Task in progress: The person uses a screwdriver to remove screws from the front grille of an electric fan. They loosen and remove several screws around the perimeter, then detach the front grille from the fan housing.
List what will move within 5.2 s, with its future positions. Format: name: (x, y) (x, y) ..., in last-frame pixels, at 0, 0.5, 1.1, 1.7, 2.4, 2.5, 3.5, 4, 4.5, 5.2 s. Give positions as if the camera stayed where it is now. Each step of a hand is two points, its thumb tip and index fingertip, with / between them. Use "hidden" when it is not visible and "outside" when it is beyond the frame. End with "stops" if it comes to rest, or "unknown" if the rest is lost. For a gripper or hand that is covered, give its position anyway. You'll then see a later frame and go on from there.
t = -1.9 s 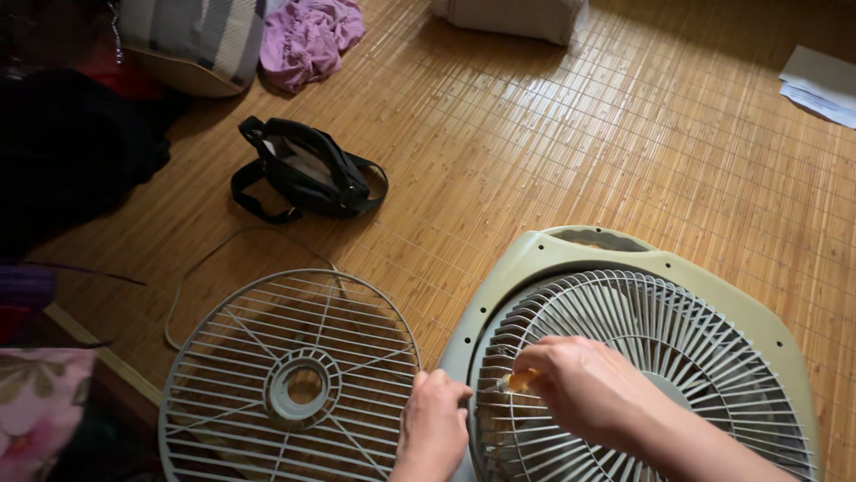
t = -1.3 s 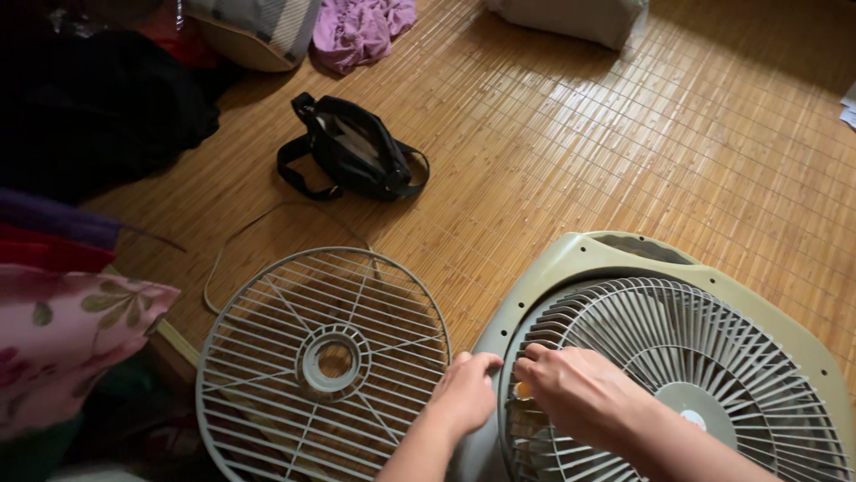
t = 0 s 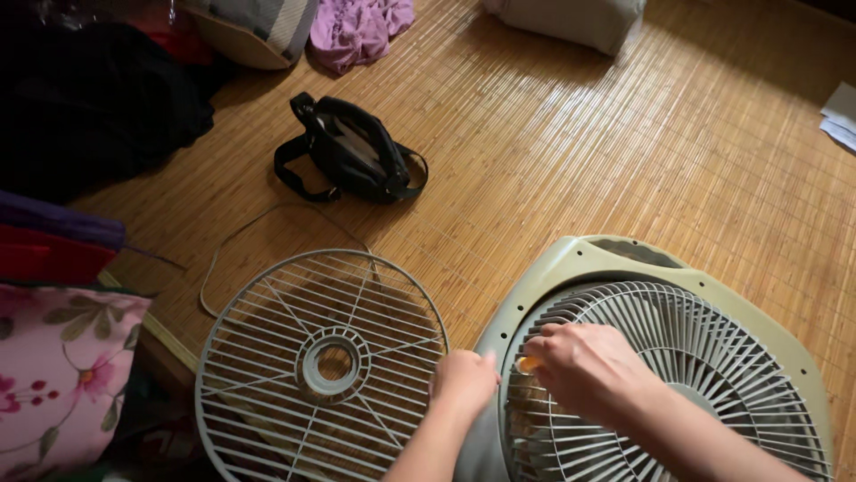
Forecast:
orange-handled screwdriver: (530, 363) (532, 390) (489, 407) (494, 406) (500, 404) (501, 405) hidden hidden hidden hidden
left hand: (493, 356)/(494, 381) (527, 349)/(528, 359) (491, 417)/(476, 405) (494, 413)/(481, 407) (475, 409)/(477, 409) (476, 406)/(478, 408) (501, 412)/(496, 415) (488, 407)/(488, 410) (498, 411)/(496, 416) (522, 398)/(527, 398)
right hand: (541, 374)/(536, 363) (555, 419)/(543, 369) (631, 468)/(624, 350) outside/(635, 349) (609, 470)/(600, 344) (610, 470)/(601, 345) (611, 477)/(597, 348) outside/(597, 354) stops

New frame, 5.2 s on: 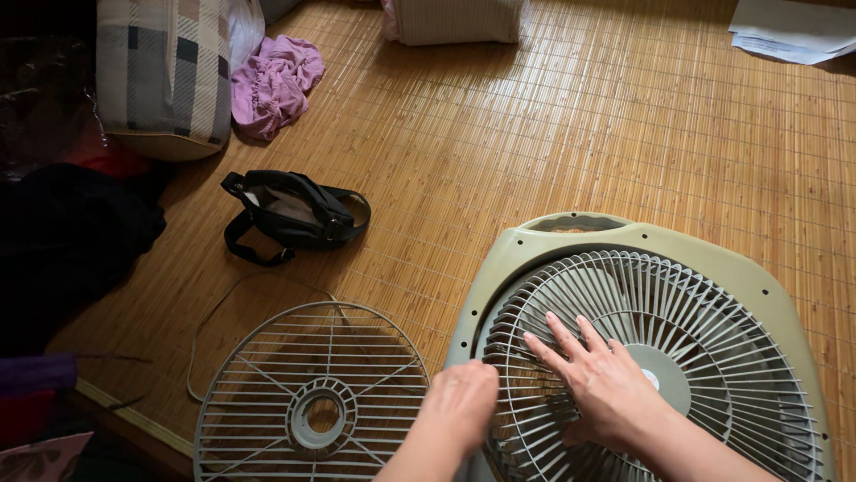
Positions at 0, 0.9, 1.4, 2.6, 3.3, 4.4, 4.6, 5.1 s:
left hand: (476, 397)/(481, 394) (494, 394)/(475, 394) (472, 394)/(477, 400) (481, 410)/(484, 412) (465, 385)/(464, 383) (481, 425)/(484, 417) (482, 404)/(474, 382) (467, 400)/(463, 385)

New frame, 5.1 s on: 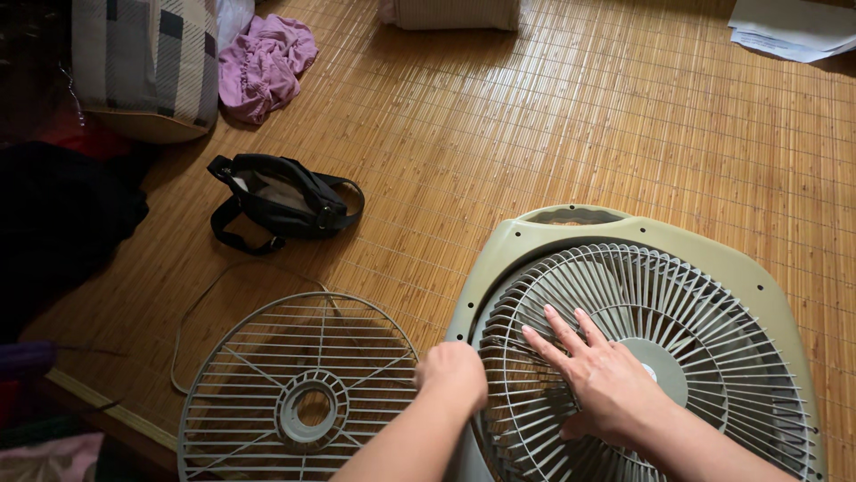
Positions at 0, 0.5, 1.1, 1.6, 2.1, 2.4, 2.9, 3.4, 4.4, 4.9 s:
orange-handled screwdriver: hidden hidden hidden hidden hidden hidden hidden (448, 377) (499, 319) (629, 319)
left hand: (464, 392)/(461, 376) (474, 412)/(470, 417) (457, 379)/(451, 395) (469, 407)/(469, 405) (465, 421)/(459, 422) (454, 385)/(446, 386) (483, 403)/(481, 403) (424, 394)/(439, 381) (519, 321)/(499, 329) (649, 350)/(629, 329)
right hand: (573, 443)/(523, 325) (572, 439)/(522, 324) (572, 438)/(522, 325) (571, 442)/(521, 326) (571, 441)/(521, 326) (570, 442)/(521, 325) (570, 442)/(521, 327) (573, 438)/(522, 325) (559, 331)/(555, 323) (659, 308)/(630, 309)

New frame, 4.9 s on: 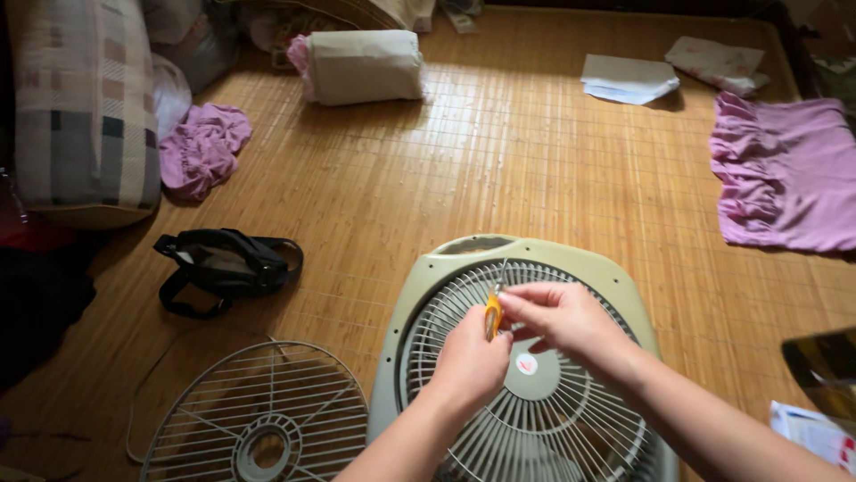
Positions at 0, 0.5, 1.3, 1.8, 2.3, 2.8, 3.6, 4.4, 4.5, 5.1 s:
orange-handled screwdriver: (494, 312) (567, 313) (769, 345) (844, 449) (836, 474) outside outside outside outside outside
left hand: (509, 332)/(499, 321) (589, 352)/(559, 326) (692, 327)/(663, 338) (782, 384)/(753, 396) (737, 471)/(750, 468) outside outside outside (775, 476)/(777, 474) (747, 382)/(744, 384)
right hand: (507, 299)/(495, 305) (579, 295)/(566, 302) (741, 326)/(731, 336) (811, 429)/(798, 433) (798, 453)/(800, 475) (798, 464)/(794, 477) outside (822, 474)/(815, 478) (822, 472)/(814, 476) (841, 436)/(838, 450)

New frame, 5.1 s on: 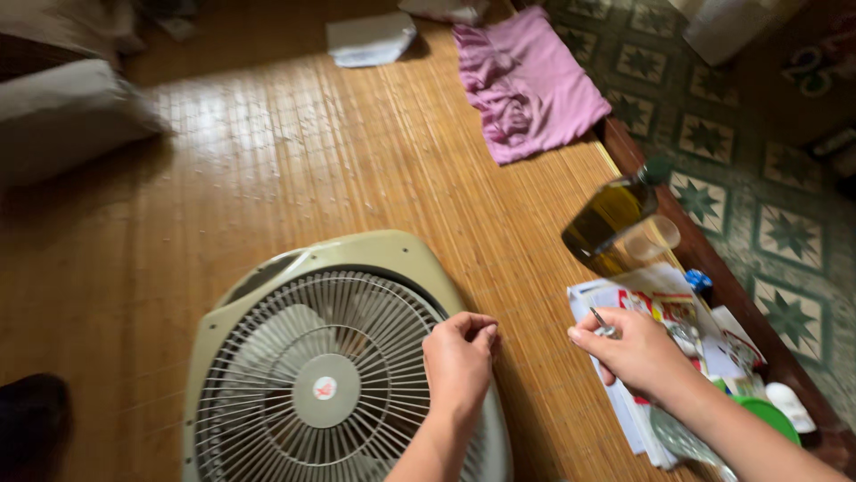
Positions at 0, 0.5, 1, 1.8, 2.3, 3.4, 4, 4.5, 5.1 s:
orange-handled screwdriver: (606, 331) (561, 309) (507, 280) (435, 256) (331, 244) (207, 254) (225, 236) (265, 225) (243, 251)
left hand: (491, 324)/(492, 325) (403, 313)/(407, 316) (305, 327)/(311, 339) (152, 343)/(158, 343) (79, 309)/(86, 323) (53, 300)/(64, 312) (84, 301)/(90, 310) (128, 272)/(139, 274) (140, 282)/(159, 285)
right hand: (571, 333)/(576, 343) (518, 305)/(547, 335) (467, 280)/(477, 307) (396, 261)/(412, 278) (291, 260)/(310, 268) (172, 275)/(198, 273) (194, 258)/(224, 259) (258, 243)/(256, 223) (243, 264)/(248, 254)

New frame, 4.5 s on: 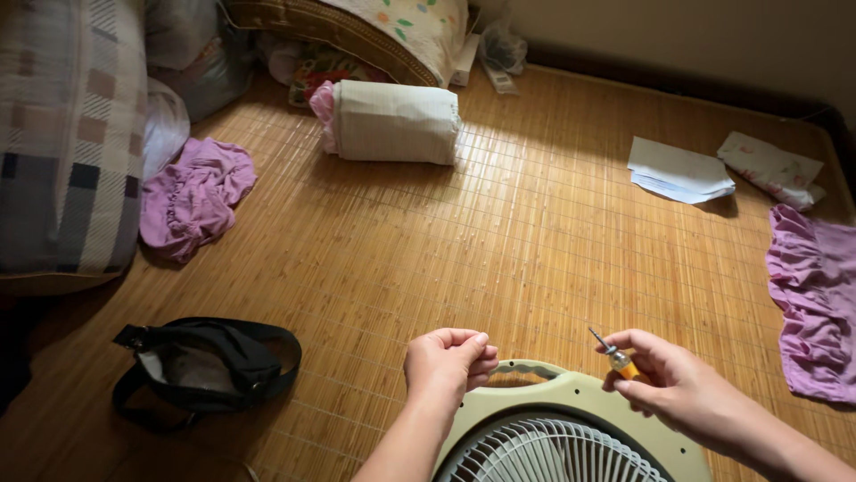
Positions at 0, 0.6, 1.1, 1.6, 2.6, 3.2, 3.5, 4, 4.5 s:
orange-handled screwdriver: (622, 363) (594, 381) (589, 436) (585, 467) (581, 446) (585, 453) (597, 459) (591, 458) (557, 423)
small metal screw: hidden hidden hidden (535, 448) (530, 410) (543, 426) (538, 427) (536, 446) hidden
left hand: (479, 335)/(482, 339) (494, 359)/(502, 367) (513, 409)/(519, 416) (523, 434)/(531, 439) (520, 401)/(529, 411) (540, 423)/(545, 428) (518, 456)/(500, 454) (474, 459)/(449, 452) outside/(461, 456)
right hand: (611, 380)/(602, 348) (601, 403)/(589, 380) (586, 455)/(575, 424) outside/(575, 450) (579, 459)/(576, 428) (586, 464)/(580, 441) (594, 472)/(590, 449) (583, 468)/(577, 441) (555, 432)/(543, 412)

